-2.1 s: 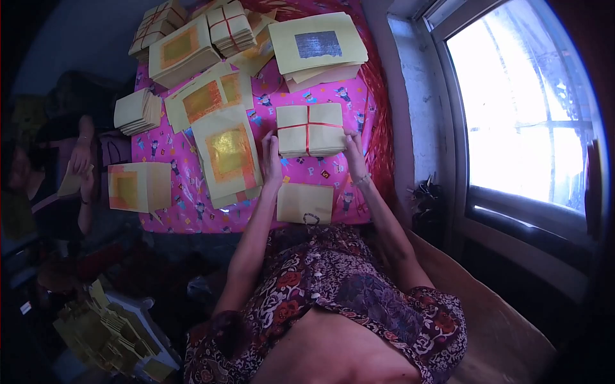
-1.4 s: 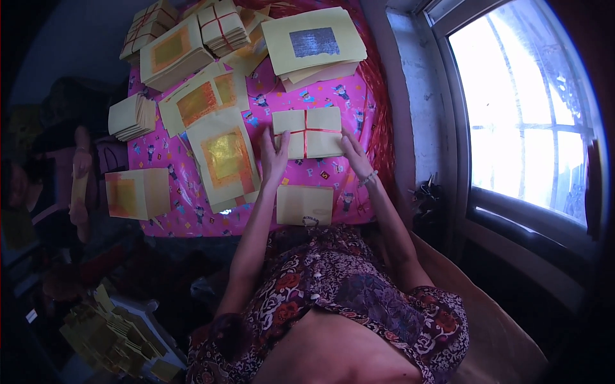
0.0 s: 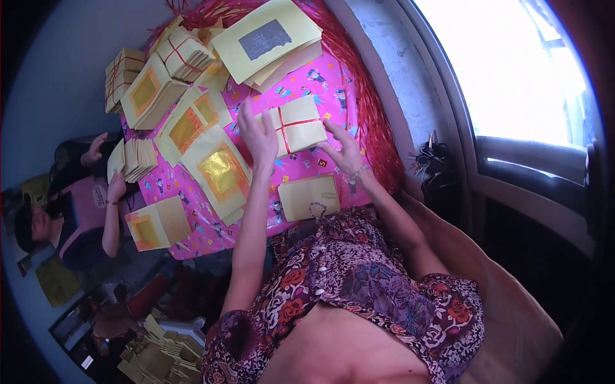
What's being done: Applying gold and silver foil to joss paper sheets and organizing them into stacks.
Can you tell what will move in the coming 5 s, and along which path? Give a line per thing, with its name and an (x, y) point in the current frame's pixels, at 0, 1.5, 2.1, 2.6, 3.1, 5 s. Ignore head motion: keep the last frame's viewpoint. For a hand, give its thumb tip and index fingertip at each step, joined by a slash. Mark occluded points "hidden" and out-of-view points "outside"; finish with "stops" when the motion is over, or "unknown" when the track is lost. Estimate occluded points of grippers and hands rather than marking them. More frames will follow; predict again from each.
joss paper bundle tied with red ribbon: (291, 127) (296, 138) (299, 130) (267, 116) (233, 115) (295, 127)
left hand: (266, 112)/(248, 98) (274, 156)/(262, 147) (264, 150)/(263, 140) (235, 163)/(240, 141) (183, 151)/(189, 132) (256, 115)/(256, 118)
right hand: (320, 144)/(327, 120) (320, 138)/(324, 119) (334, 120)/(323, 114) (313, 97)/(293, 82) (269, 99)/(250, 73) (305, 94)/(308, 90)

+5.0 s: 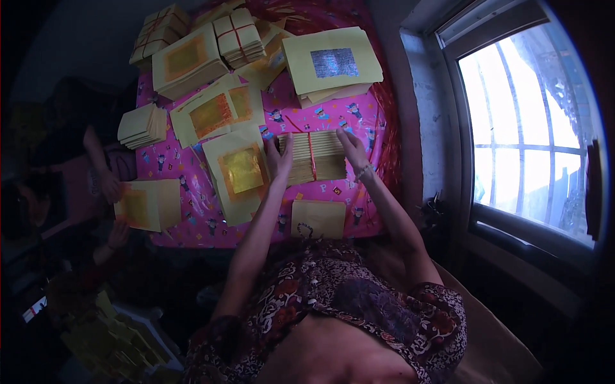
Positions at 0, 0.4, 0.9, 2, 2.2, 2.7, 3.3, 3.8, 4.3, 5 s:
joss paper bundle tied with red ribbon: (312, 156) (315, 155) (316, 156) (269, 49) (263, 26) (251, 23) (247, 51) stops
small stack of folded yellow paper: (318, 219) (318, 219) (318, 219) (318, 219) (318, 219) (318, 219) (318, 219) (323, 217) (322, 215) (325, 189)
left hand: (288, 134)/(283, 136) (290, 135)/(286, 134) (280, 128)/(283, 137) (221, 88)/(255, 76) (222, 67)/(254, 53) (226, 60)/(252, 44) (245, 154)/(250, 146) (301, 228)/(287, 216) (305, 218)/(298, 213) (312, 194)/(308, 187)
right hand: (337, 131)/(337, 127) (334, 129)/(336, 130) (345, 133)/(341, 126) (280, 15)/(284, 8) outside (228, 3)/outside (328, 119)/(326, 109) (335, 229)/(349, 213) (335, 223)/(349, 212) (344, 194)/(344, 192)

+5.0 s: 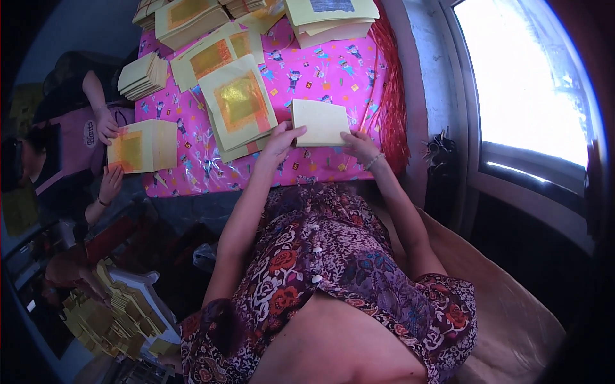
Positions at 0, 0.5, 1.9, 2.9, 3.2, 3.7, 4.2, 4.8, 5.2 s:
small stack of folded yellow paper: (320, 123) (322, 104) (316, 105) stops
stack of gold foil joss sheets: (238, 101) (238, 101) (247, 100) (207, 131) (205, 174) (215, 171) (212, 164) (205, 159) (203, 162)
left hand: (306, 127)/(302, 122) (299, 115)/(301, 116) (244, 126)/(227, 126) (203, 161)/(205, 149) (209, 204)/(203, 192) (213, 197)/(205, 184) (207, 190)/(202, 177) (212, 169)/(196, 165) (248, 152)/(232, 147)
right hand: (342, 132)/(343, 133) (342, 110)/(347, 108) (276, 110)/(283, 112) (236, 137)/(242, 133) (228, 180)/(234, 169) (235, 177)/(241, 171) (233, 178)/(235, 176) (279, 139)/(286, 126) (270, 146)/(276, 132)

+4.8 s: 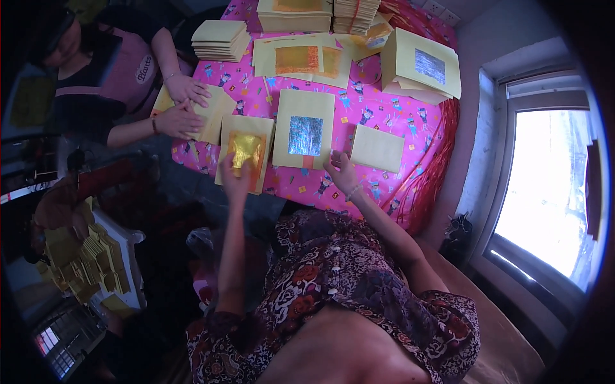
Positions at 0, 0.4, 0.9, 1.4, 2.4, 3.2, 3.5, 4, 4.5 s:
left hand: (246, 164)/(232, 153) (286, 161)/(272, 150) (291, 170)/(269, 149) (300, 175)/(300, 172) (293, 169)/(297, 167) (292, 176)/(286, 158) (295, 169)/(296, 153) stops
right hand: (324, 163)/(333, 153) (312, 166)/(320, 154) (319, 157)/(333, 137) (311, 99)/(308, 85) (305, 102)/(304, 92) (322, 170)/(322, 154) (318, 169)/(320, 159) (321, 162)/(324, 159) (322, 160)/(325, 158)

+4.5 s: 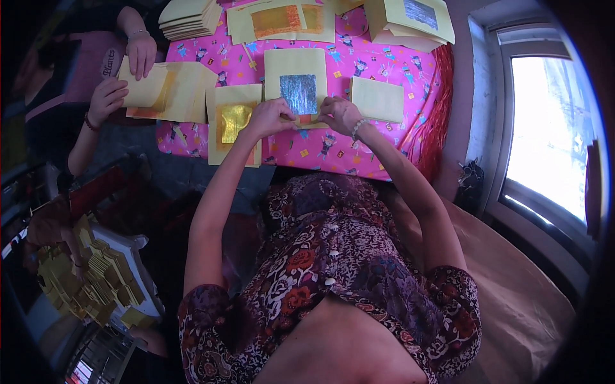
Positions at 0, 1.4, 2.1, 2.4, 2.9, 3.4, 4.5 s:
silver foil joss sheet: (296, 88) (294, 73) stops
left hand: (295, 128)/(291, 120) (274, 90)/(269, 86) (277, 78)/(265, 82) (277, 78)/(266, 79) (276, 78)/(261, 73) (281, 77)/(274, 75) (297, 87)/(279, 81)
right hand: (320, 119)/(323, 117) (318, 89)/(322, 85) (317, 79)/(329, 85) (317, 79)/(329, 85) (315, 79)/(328, 86) (314, 78)/(326, 83) (308, 89)/(314, 88)

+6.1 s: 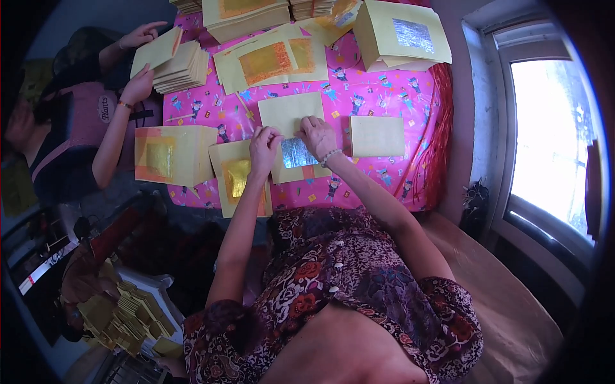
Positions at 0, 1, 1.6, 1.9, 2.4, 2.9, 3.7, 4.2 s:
silver foil joss sheet: (291, 113) (291, 111) (371, 132) (372, 134) (371, 135) (374, 137) (381, 137) (381, 137)
left hand: (281, 136)/(276, 135) (267, 124)/(257, 119) (350, 141)/(344, 136) (353, 145)/(343, 138) (350, 146)/(341, 136) (354, 149)/(345, 130) (294, 182)/(292, 166) (295, 180)/(290, 167)
right hand: (298, 134)/(306, 128) (303, 131)/(310, 115) (394, 135)/(399, 129) (393, 138)/(399, 134) (391, 141)/(399, 134) (395, 138)/(405, 133) (321, 179)/(320, 163) (321, 170)/(324, 165)

